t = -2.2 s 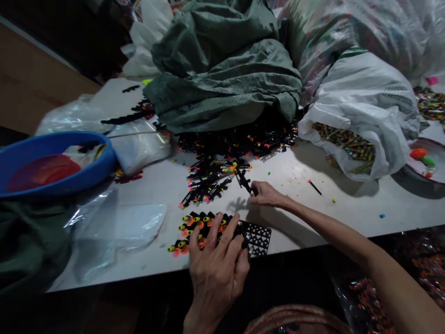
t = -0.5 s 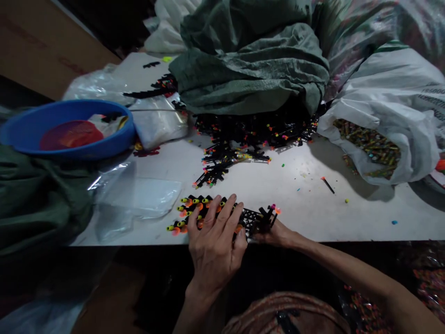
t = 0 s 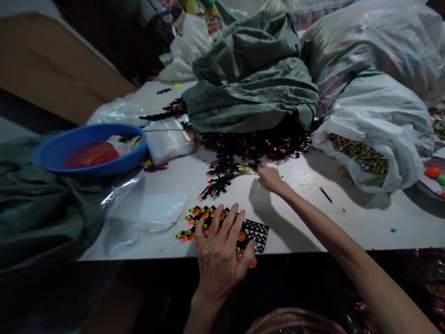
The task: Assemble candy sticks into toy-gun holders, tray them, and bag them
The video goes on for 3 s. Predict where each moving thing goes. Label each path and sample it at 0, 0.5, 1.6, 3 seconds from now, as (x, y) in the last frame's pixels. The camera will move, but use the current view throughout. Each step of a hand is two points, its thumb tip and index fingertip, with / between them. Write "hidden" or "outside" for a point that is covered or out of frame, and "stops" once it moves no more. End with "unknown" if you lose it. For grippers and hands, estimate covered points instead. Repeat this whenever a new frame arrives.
black toy gun: (260, 169) (267, 201) (245, 200) hidden
right hand: (258, 190)/(256, 185) (264, 183)/(261, 184) (251, 205)/(247, 203) unknown

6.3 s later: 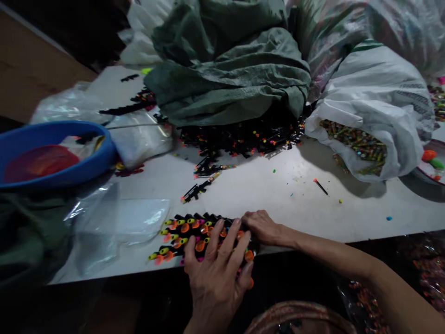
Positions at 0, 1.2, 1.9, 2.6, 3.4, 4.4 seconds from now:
black toy gun with pink tip: hidden hidden hidden hidden (275, 174) (297, 219)
black toy gun: (197, 190) (265, 233) hidden hidden hidden hidden
black toy gun: hidden (211, 176) (212, 181) (250, 230) hidden hidden
left hand: (248, 257)/(251, 236) (254, 258)/(256, 237) (251, 261)/(255, 240) (250, 261)/(253, 236) (313, 283)/(331, 278) (307, 210)/(299, 207)
right hand: (250, 230)/(247, 227) (258, 245)/(255, 240) (241, 183)/(238, 182) (254, 230)/(251, 228) (284, 193)/(277, 193) (343, 149)/(339, 149)

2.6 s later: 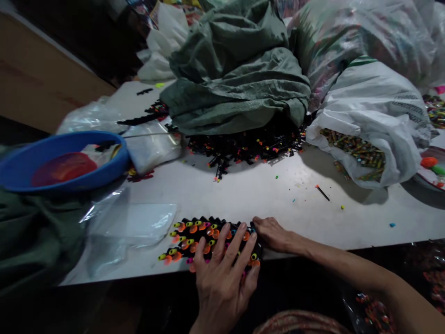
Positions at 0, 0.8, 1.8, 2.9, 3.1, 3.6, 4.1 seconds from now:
black toy gun with pink tip: hidden (278, 180) (299, 223) (299, 222) (299, 222) (302, 226) (288, 208)
candy stick: hidden hidden hidden (313, 238) (312, 239) (311, 245) (288, 228)
left hand: (254, 262)/(256, 237) (315, 286)/(333, 280) (308, 215)/(301, 212) (295, 202)/(293, 212) (294, 201)/(293, 212) (297, 208)/(299, 219) (283, 270)/(282, 254)
right hand: (258, 234)/(254, 233) (286, 199)/(280, 198) (343, 155)/(340, 156) (311, 245)/(309, 239) (311, 245)/(309, 239) (309, 248)/(309, 247) (281, 243)/(281, 235)

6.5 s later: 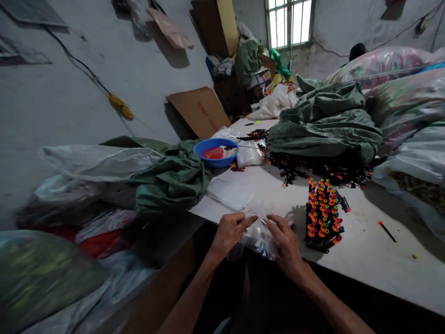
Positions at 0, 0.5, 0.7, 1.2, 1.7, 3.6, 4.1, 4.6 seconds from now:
black lattice tray of toy guns: (322, 215) (322, 215) (322, 215) (322, 215) (322, 215) (295, 237) (297, 257) (298, 288)
clear plastic bag: (256, 238) (264, 262) (261, 265) (236, 262) (278, 223) (309, 224) (319, 242) (340, 278)
left hand: (254, 218)/(238, 230) (226, 232)/(229, 230) (231, 234)/(229, 239) (248, 222)/(238, 234) (289, 236)/(271, 243) unknown
right hand: (270, 240)/(265, 222) (287, 194)/(292, 215) (291, 190)/(296, 210) (253, 231)/(263, 222) (291, 190)/(290, 191) (315, 245)/(313, 235) unknown

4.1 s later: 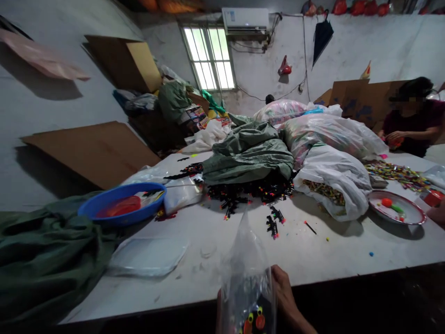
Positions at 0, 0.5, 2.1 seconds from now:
black lattice tray of toy guns: (247, 302) outside outside
clear plastic bag: (245, 281) (246, 318) outside

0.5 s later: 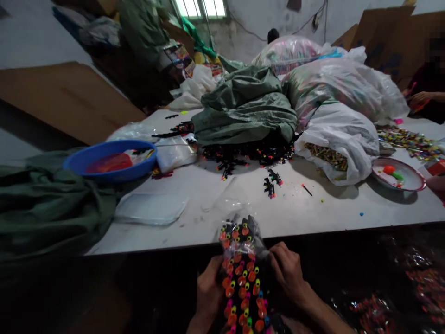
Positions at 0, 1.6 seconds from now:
black lattice tray of toy guns: (242, 276) (259, 297)
clear plastic bag: (241, 260) (260, 285)
left hand: (227, 271)/(230, 261) outside
right hand: (273, 260)/(267, 260) outside

